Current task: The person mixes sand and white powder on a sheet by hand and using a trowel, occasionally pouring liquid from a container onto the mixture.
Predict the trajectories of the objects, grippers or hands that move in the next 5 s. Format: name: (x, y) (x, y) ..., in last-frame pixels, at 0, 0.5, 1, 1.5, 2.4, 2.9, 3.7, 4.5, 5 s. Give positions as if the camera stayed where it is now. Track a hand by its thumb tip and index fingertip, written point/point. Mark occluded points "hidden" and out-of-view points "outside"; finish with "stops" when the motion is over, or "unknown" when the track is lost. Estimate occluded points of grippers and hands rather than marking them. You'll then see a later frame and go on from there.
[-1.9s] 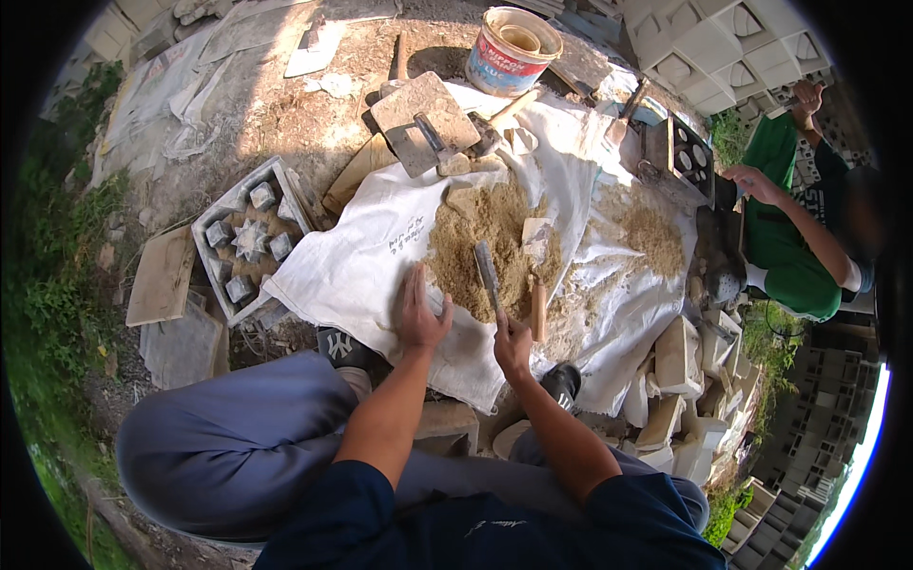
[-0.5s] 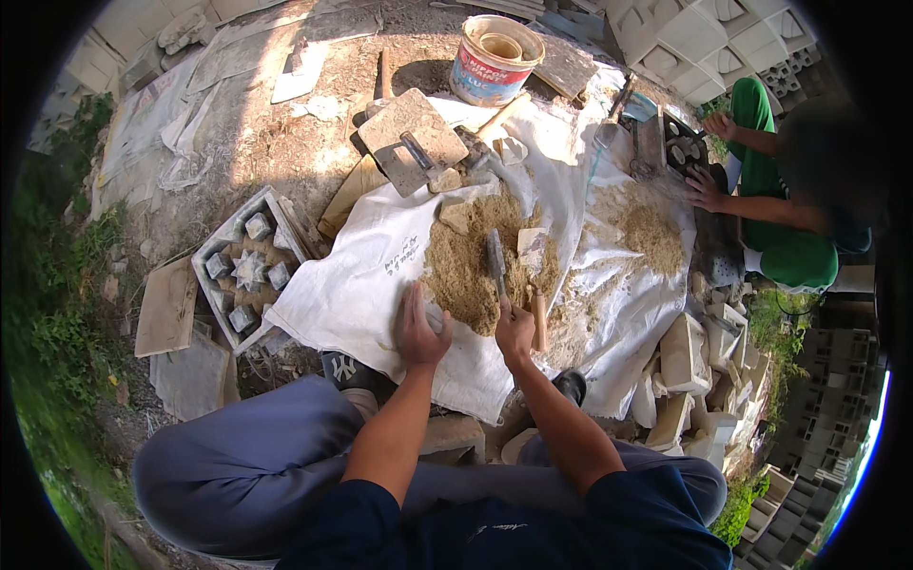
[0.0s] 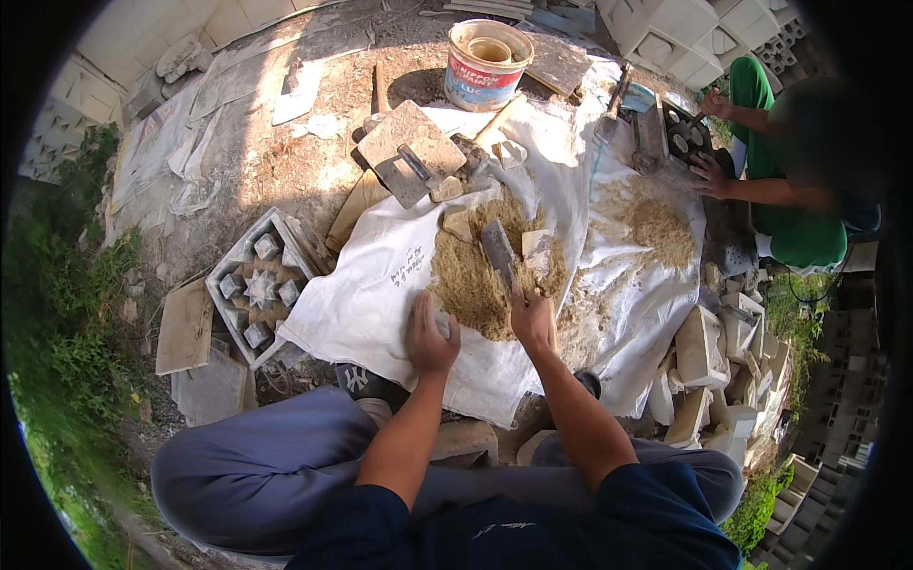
long-handled flat metal tamper: (509, 274) (559, 250) (548, 250) (551, 249) (552, 258) stops
wooden-handled trowel: (541, 284) (541, 284) (541, 284) (541, 284) (536, 277) (474, 315) (487, 337) (527, 281) (535, 288)
small wooden block: (456, 224) (454, 228) (444, 232) (408, 235) (400, 232) (408, 233) (396, 240) (399, 228) (386, 218)
left hand: (450, 317)/(428, 293) (459, 236)/(447, 204) (451, 241)/(441, 214) (411, 238)/(400, 213) (405, 231)/(387, 214) (414, 234)/(396, 215) (401, 240)/(382, 221) (404, 229)/(395, 205) (434, 289)/(431, 279)
right hand: (514, 286)/(517, 300) (565, 257)/(570, 252) (542, 272)/(546, 297) (532, 292)/(544, 294) (529, 299)/(544, 277) (480, 326)/(486, 313) (471, 342)/(484, 338) (521, 297)/(530, 282) (516, 296)/(528, 283)

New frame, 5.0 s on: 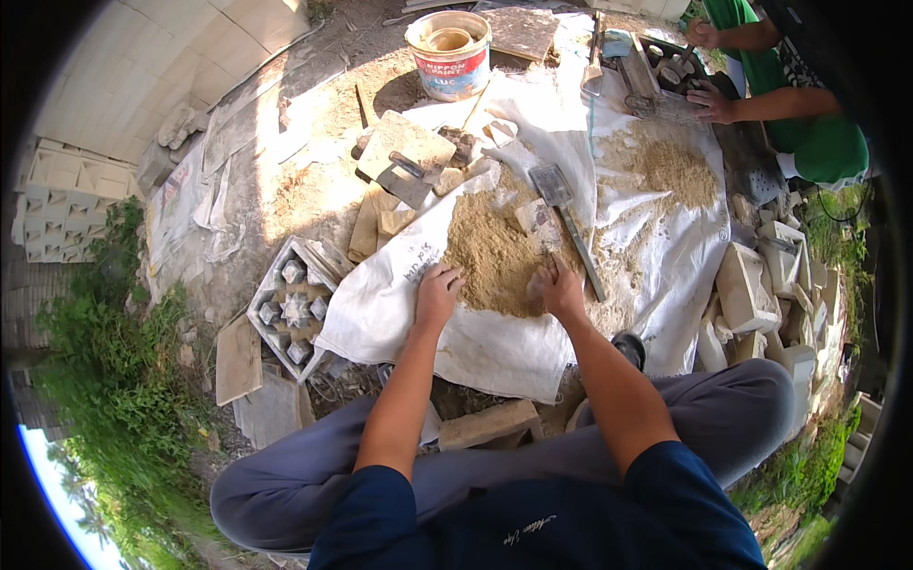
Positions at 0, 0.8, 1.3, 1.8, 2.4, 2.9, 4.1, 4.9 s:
long-handled flat metal tamper: (569, 225) (569, 225) (574, 226) (547, 256) (511, 293) (516, 291) (490, 267) (486, 291)
left hand: (463, 280)/(458, 270) (484, 263)/(488, 266) (489, 263)/(492, 260) (454, 280)/(445, 267) (465, 303)/(443, 281) (465, 303)/(444, 281) (460, 304)/(435, 284) (450, 305)/(427, 286)
right hand: (543, 271)/(554, 255) (569, 260)/(577, 248) (582, 260)/(599, 260) (555, 298)/(557, 328) (532, 323)/(544, 351) (535, 325)/(547, 352) (514, 304)/(529, 330) (515, 318)/(533, 343)

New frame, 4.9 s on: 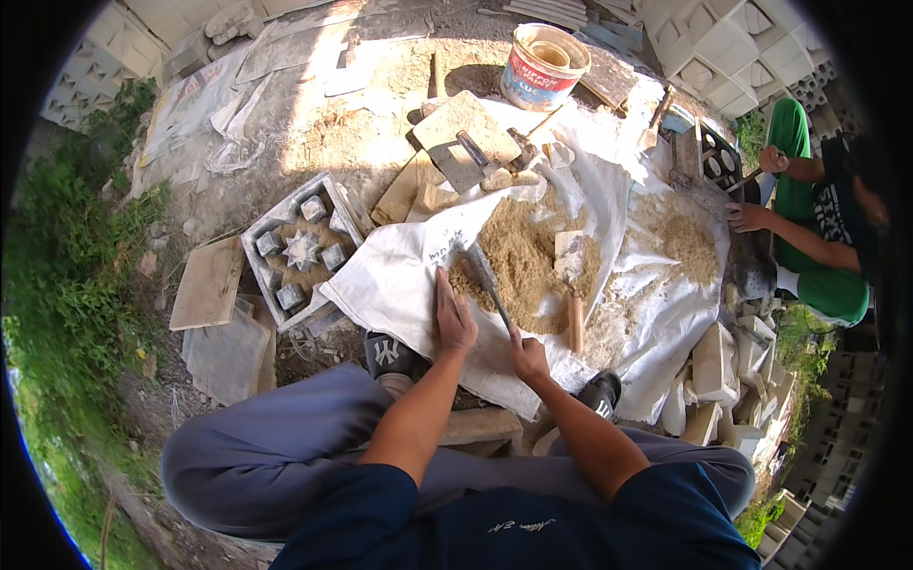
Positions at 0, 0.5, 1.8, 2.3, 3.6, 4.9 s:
long-handled flat metal tamper: (494, 292) (487, 291) (494, 288) (482, 306) (545, 298) (610, 287)
left hand: (461, 295)/(440, 268) (459, 293)/(439, 269) (457, 295)/(431, 271) (466, 303)/(429, 278) (529, 244)/(529, 246) (477, 270)/(472, 245)
right hand: (511, 326)/(518, 354) (507, 324)/(519, 348) (512, 330)/(521, 361) (507, 341)/(517, 367) (558, 322)/(560, 361) (631, 260)/(631, 260)

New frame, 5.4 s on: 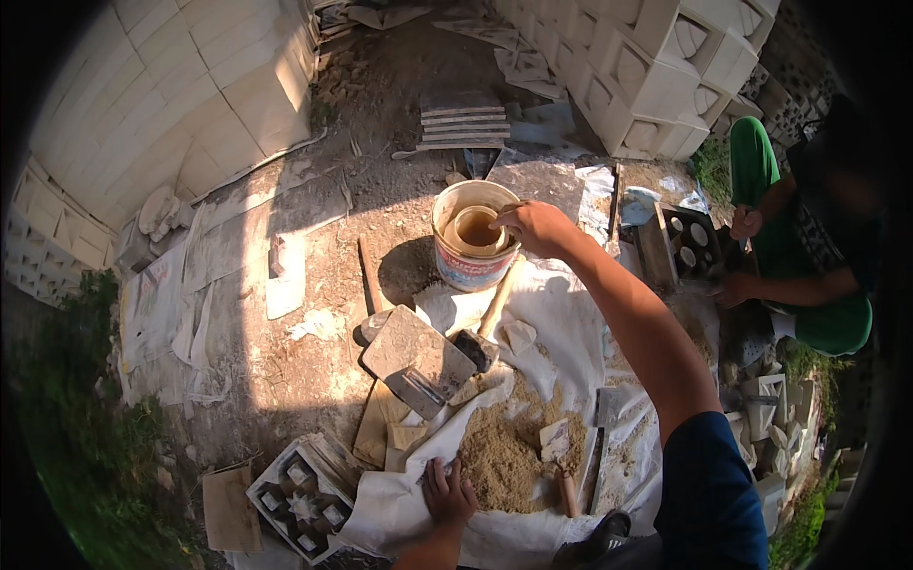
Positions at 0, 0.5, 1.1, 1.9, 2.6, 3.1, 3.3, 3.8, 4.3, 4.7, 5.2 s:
translucent plastic jar: (476, 231) (474, 226) (494, 176) (495, 186) (489, 172) (480, 165) (480, 165) (533, 214) (545, 528) outside (589, 548)
right hand: (510, 226)/(494, 223) (497, 242)/(496, 240) (518, 214)/(526, 206) (511, 236)/(515, 229) (493, 220)/(498, 215) (483, 219)/(486, 211) (484, 222)/(487, 213) (543, 252)/(553, 241) (592, 553)/(603, 534) outside (640, 569)/(656, 554)

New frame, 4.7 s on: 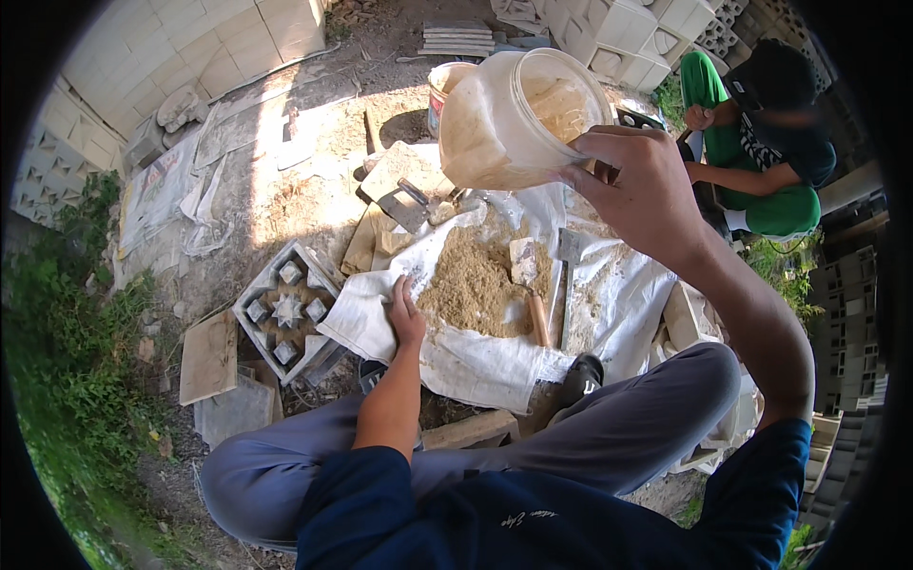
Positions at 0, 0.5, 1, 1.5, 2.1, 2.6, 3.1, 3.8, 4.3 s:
wooden-handled trowel: (531, 289) (531, 289) (531, 289) (531, 289) (531, 289) (529, 292) (561, 266) (527, 233) (505, 266)
translucent plastic jar: (522, 120) (537, 125) (527, 103) (472, 60) (466, 89) stops
left hand: (404, 290)/(404, 276) (417, 297)/(413, 280) (423, 299)/(415, 282) (429, 301)/(417, 282) (424, 304)/(410, 286) (426, 300)/(415, 282) (409, 275)/(395, 258) (407, 278)/(400, 273) (401, 283)/(394, 282)
right hand: (570, 177)/(575, 163) (594, 181)/(601, 167) (592, 131)/(598, 109) (492, 54)/(494, 52) (496, 97)/(493, 93) (528, 306)/(542, 309) (550, 272)/(555, 277) (531, 253)/(534, 240) (508, 301)/(512, 284)

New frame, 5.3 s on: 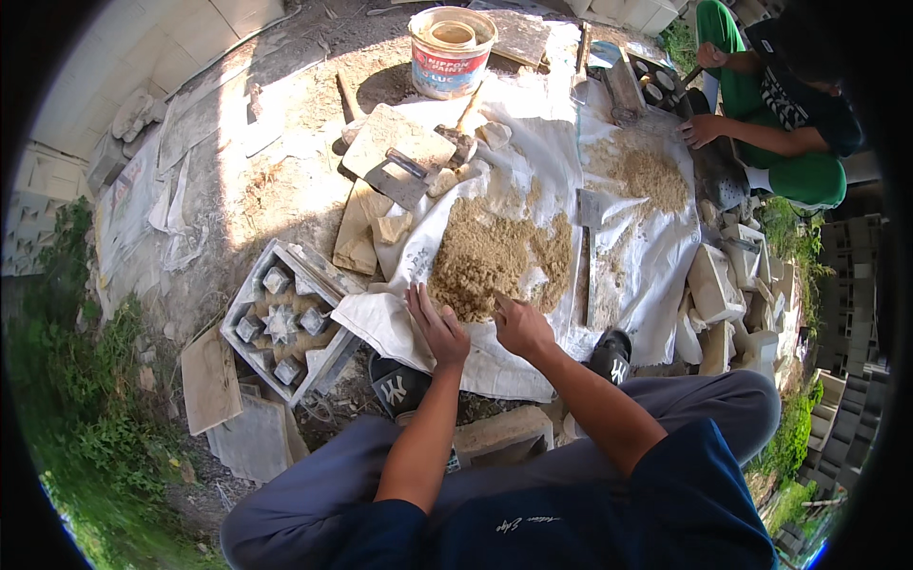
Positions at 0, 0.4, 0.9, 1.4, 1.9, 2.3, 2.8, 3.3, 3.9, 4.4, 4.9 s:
wooden-handled trowel: (492, 292) (494, 280) (499, 276) (508, 273) (563, 277) (546, 242) (521, 219) (586, 244) (572, 258) (553, 278) (506, 291)
left hand: (448, 305)/(422, 284) (465, 310)/(433, 290) (470, 285)/(438, 270) (467, 274)/(445, 255) (476, 297)/(446, 275) (478, 296)/(452, 274) (478, 293)/(450, 271) (457, 286)/(443, 270) (428, 328)/(390, 356) (409, 324)/(416, 325) (376, 317)/(384, 318)
right hand: (500, 311)/(502, 292) (507, 287)/(507, 279) (507, 293)/(505, 275) (515, 300)/(516, 287) (561, 290)/(569, 276) (546, 257)/(546, 241) (530, 233)/(527, 215) (581, 261)/(592, 244) (552, 268)/(566, 250) (535, 294)/(539, 289) (499, 310)/(502, 289)

